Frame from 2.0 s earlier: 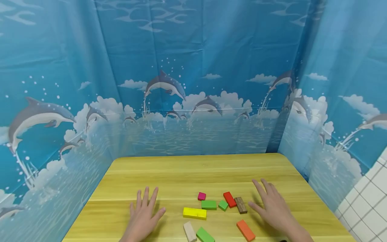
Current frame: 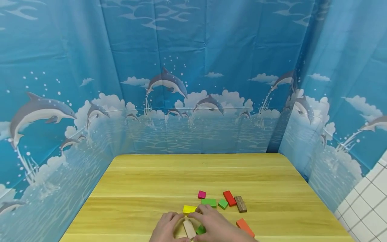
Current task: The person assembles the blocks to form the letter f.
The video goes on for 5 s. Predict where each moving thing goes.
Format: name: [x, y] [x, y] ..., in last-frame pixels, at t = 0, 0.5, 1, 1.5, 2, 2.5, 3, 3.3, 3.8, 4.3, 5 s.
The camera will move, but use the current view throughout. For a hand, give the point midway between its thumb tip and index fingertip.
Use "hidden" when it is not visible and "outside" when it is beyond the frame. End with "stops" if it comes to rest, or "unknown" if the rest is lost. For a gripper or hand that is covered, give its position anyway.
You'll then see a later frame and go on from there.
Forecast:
right hand: [195, 228] [196, 230] [200, 233] [200, 232] [202, 218] [200, 212] [201, 212] [201, 213] [199, 214] [198, 206] [198, 202]

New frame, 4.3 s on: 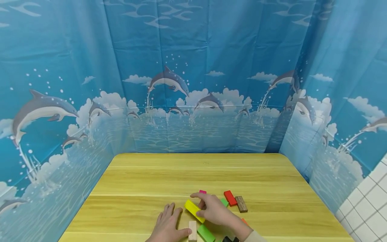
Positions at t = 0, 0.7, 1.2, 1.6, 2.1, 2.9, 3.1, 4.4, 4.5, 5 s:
right hand: [199, 205] [198, 201] [197, 203] [197, 207] [198, 208] [198, 207] [199, 205] [206, 231] [206, 232] [208, 233]

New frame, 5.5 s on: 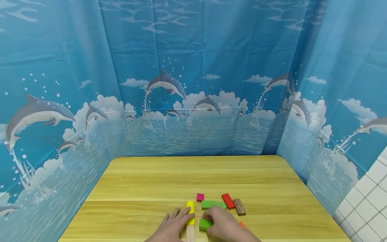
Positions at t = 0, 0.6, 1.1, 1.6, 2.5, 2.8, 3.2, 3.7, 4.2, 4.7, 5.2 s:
green rectangular block: [206, 225] [204, 214] [203, 207] [201, 204] stops
small magenta block: [200, 197] [200, 197] [198, 193] [197, 190] stops
right hand: [211, 227] [209, 215] [207, 208] [206, 205] [205, 205] [205, 205] [205, 203] [210, 196] [224, 194] [238, 197] [241, 204]

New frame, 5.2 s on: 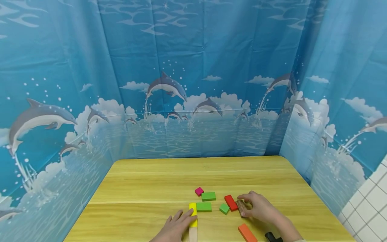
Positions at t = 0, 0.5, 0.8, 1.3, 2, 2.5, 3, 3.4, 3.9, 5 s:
dark brown wood block: [242, 208] [243, 209] [243, 208] [241, 205] [227, 197] [214, 191] [202, 192] [193, 194] [191, 195] [192, 197]
right hand: [245, 206] [245, 208] [246, 208] [245, 201] [230, 192] [219, 189] [206, 188] [199, 190] [196, 192] [197, 197]

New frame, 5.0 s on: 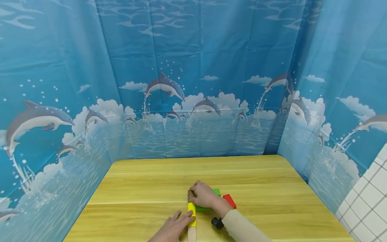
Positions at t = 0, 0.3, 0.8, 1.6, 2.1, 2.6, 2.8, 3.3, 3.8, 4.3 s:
green rectangular block: [201, 208] [201, 208] [201, 208] [200, 206] [200, 200] [198, 194] stops
right hand: [195, 196] [195, 196] [195, 196] [199, 203] [202, 197] [203, 194] [203, 194] [204, 190] [220, 189] [232, 199]

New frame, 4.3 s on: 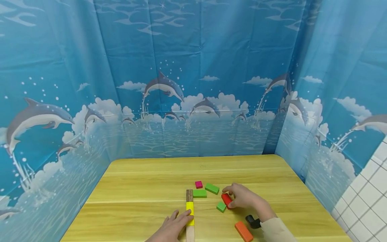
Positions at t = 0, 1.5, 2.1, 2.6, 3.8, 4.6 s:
red rectangular block: [227, 200] [213, 183] [196, 177] [184, 178] [180, 189] [181, 194]
right hand: [231, 199] [216, 179] [199, 173] [187, 174] [184, 186] [185, 191]

